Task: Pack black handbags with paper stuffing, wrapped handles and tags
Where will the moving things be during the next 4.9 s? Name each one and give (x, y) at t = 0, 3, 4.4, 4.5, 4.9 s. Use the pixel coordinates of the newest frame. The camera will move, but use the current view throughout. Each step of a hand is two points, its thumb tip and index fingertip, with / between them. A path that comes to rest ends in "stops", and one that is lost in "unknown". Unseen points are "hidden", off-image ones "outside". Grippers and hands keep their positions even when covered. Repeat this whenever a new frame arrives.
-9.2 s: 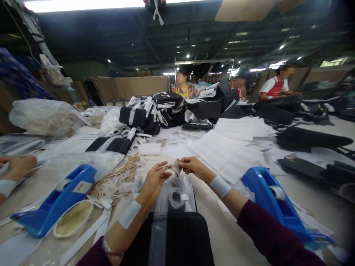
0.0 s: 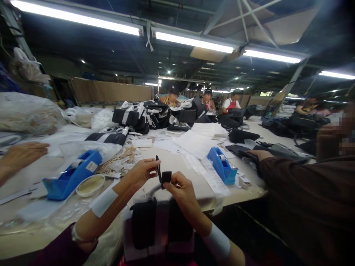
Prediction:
black leather strap tag: (163, 176) (157, 176) (155, 171) (153, 168) (163, 162)
left hand: (162, 162)/(159, 167) (149, 170)/(150, 168) (147, 163)/(146, 162) (146, 161)/(146, 160) (155, 157)/(157, 156)
right hand: (164, 184)/(168, 187) (149, 172)/(150, 175) (161, 180)/(161, 182) (162, 178)/(160, 179) (159, 170)/(158, 172)

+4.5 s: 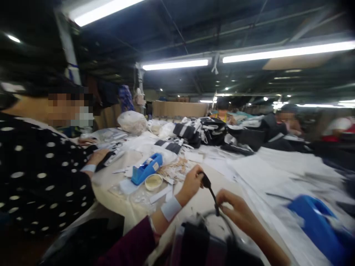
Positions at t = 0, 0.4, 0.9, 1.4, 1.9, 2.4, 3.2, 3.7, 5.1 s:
black handbag with wrapped handle: (211, 248) (211, 248) (211, 248) (204, 262) (204, 256) stops
black leather strap tag: (210, 188) (223, 186) (231, 194) (222, 237) (221, 238) (221, 238) hidden hidden hidden
left hand: (204, 177)/(205, 176) (219, 178)/(220, 178) (229, 216)/(232, 222) (203, 212)/(208, 200) unknown
right hand: (222, 206)/(219, 206) (221, 195)/(220, 197) (225, 191)/(223, 194) outside (305, 222)/(300, 224) (261, 212)/(266, 219) (147, 184)/(149, 189) (136, 185)/(134, 190) (134, 190)/(131, 192)

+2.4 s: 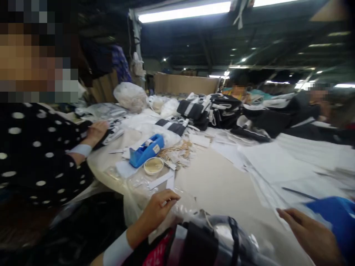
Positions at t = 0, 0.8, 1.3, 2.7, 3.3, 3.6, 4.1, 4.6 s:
left hand: (176, 199)/(181, 200) (123, 172)/(128, 170) (122, 174)/(122, 177) (122, 174)/(122, 177) (122, 173)/(124, 173) (119, 174)/(127, 166) (124, 168)/(125, 170) (121, 168)/(123, 173)
right hand: (278, 209)/(280, 216) (144, 171)/(147, 176) (133, 170)/(130, 174) (131, 174)/(128, 175) (131, 172)/(129, 174) (131, 169)/(128, 171) (132, 160)/(138, 155) (134, 156)/(138, 154)

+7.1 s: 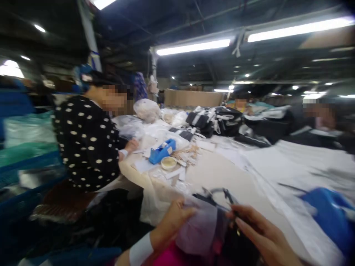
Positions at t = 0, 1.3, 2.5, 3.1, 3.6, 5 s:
black leather strap tag: (232, 211) (212, 230) (207, 226) (203, 228) (198, 215) (197, 199)
white tissue wrapping sheet: (199, 228) (225, 223) (224, 218) (209, 213) (203, 204) (204, 188)
left hand: (204, 213)/(205, 209) (231, 222)/(230, 217) (231, 220)/(229, 209) (219, 213)/(216, 199) (198, 202)/(196, 201) (199, 190)/(195, 188)
right hand: (239, 222)/(234, 214) (236, 238)/(239, 242) (247, 210)/(233, 207) (223, 200)/(217, 191) (219, 195)/(214, 195) (215, 186)/(207, 186)

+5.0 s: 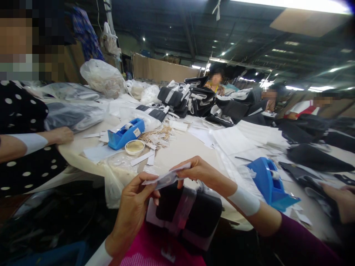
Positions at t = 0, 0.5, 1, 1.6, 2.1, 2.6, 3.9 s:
black leather strap tag: (165, 181) hidden hidden hidden hidden hidden (175, 175)
white tissue wrapping sheet: (166, 178) (171, 185) (175, 196) (183, 204) (180, 208) (182, 206) hidden
left hand: (160, 182)/(156, 179) (157, 193)/(153, 198) (189, 175)/(189, 176) (188, 192)/(181, 195) (189, 194)/(184, 201) (187, 195)/(182, 192) unknown
right hand: (179, 175)/(170, 175) (194, 180)/(179, 182) (193, 183)/(181, 191) (192, 186)/(188, 188) (187, 198)/(189, 197) (189, 195)/(189, 197) unknown

